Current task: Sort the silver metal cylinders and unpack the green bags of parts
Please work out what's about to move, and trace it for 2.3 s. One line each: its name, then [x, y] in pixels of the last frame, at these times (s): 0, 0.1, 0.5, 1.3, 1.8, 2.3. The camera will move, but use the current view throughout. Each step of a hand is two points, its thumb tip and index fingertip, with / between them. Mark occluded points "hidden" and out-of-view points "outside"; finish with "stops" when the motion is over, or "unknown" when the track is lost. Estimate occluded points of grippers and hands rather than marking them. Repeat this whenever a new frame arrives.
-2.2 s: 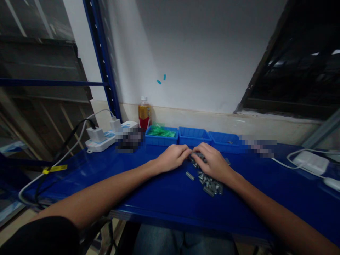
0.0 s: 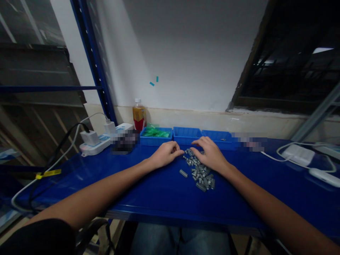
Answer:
left hand: [184, 153]/[179, 153] [184, 149]/[179, 153] [186, 152]/[181, 159] [184, 150]/[183, 153] [184, 153]/[186, 147] [185, 150]/[184, 153]
right hand: [191, 149]/[192, 146] [187, 154]/[187, 149] [186, 156]/[186, 156] [187, 153]/[186, 150] [188, 151]/[188, 154] [187, 153]/[186, 150]

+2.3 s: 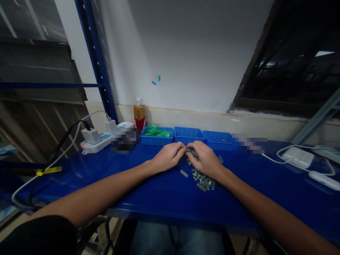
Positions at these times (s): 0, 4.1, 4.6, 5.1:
left hand: [186, 149]/[184, 153] [185, 161]/[186, 157] [184, 159]/[186, 157] [187, 179]/[191, 171]

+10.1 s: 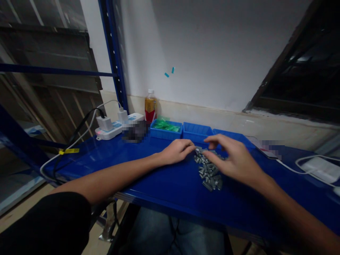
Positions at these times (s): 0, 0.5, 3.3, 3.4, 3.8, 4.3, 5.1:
left hand: [195, 149]/[194, 152] [191, 140]/[188, 151] [191, 154]/[199, 155] [191, 156]/[198, 157] [192, 155]/[191, 154] [194, 146]/[193, 146] [193, 146]/[192, 150]
right hand: [201, 153]/[201, 144] [194, 148]/[191, 148] unknown

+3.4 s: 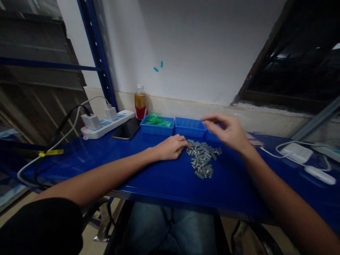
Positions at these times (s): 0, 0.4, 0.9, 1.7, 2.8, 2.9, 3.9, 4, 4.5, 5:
left hand: [184, 149]/[190, 150] [184, 148]/[184, 147] [185, 139]/[184, 139] [185, 139]/[184, 144] [185, 141]/[184, 139] [187, 141]/[184, 138] [187, 141]/[183, 144] [187, 141]/[183, 145] [185, 151]/[189, 149] [185, 152]/[187, 150]

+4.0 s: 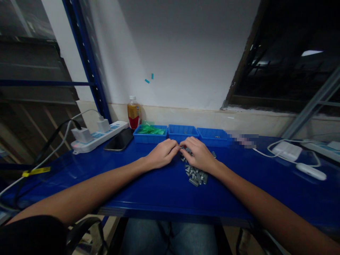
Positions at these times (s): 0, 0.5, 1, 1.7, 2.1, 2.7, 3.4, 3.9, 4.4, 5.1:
silver metal cylinder: hidden hidden hidden hidden hidden [180, 149] [181, 146] [197, 133] hidden hidden
left hand: [179, 148]/[177, 152] [179, 158]/[183, 156] [179, 159]/[181, 157] [177, 153]/[179, 154] [179, 160]/[179, 158] [180, 149]/[178, 149] [181, 148]/[178, 152] [181, 158]/[183, 155] [179, 161]/[182, 162] [179, 151]/[177, 148]
right hand: [181, 151]/[180, 150] [212, 131]/[213, 131] [183, 149]/[182, 148] [183, 153]/[182, 150] [183, 153]/[181, 152] [182, 153]/[181, 152] [182, 150]/[180, 148] [197, 135]/[197, 137] [196, 137]/[197, 134] [182, 153]/[180, 151]

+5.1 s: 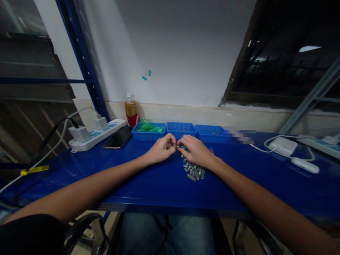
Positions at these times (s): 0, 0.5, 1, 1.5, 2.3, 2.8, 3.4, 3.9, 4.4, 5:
left hand: [177, 148]/[175, 145] [178, 149]/[178, 146] [177, 144]/[174, 151] [180, 158]/[183, 155] [179, 145]/[179, 146] [181, 149]/[181, 147] [179, 146]/[178, 147] [179, 150]/[180, 144] [178, 144]/[174, 152] [181, 165]/[183, 162]
right hand: [180, 150]/[178, 147] [180, 146]/[181, 149] [180, 146]/[179, 146] [204, 128]/[205, 131] [181, 147]/[177, 144] [181, 148]/[180, 148] [180, 146]/[182, 149] [180, 144]/[185, 153] [178, 150]/[178, 148] [207, 130]/[209, 128]

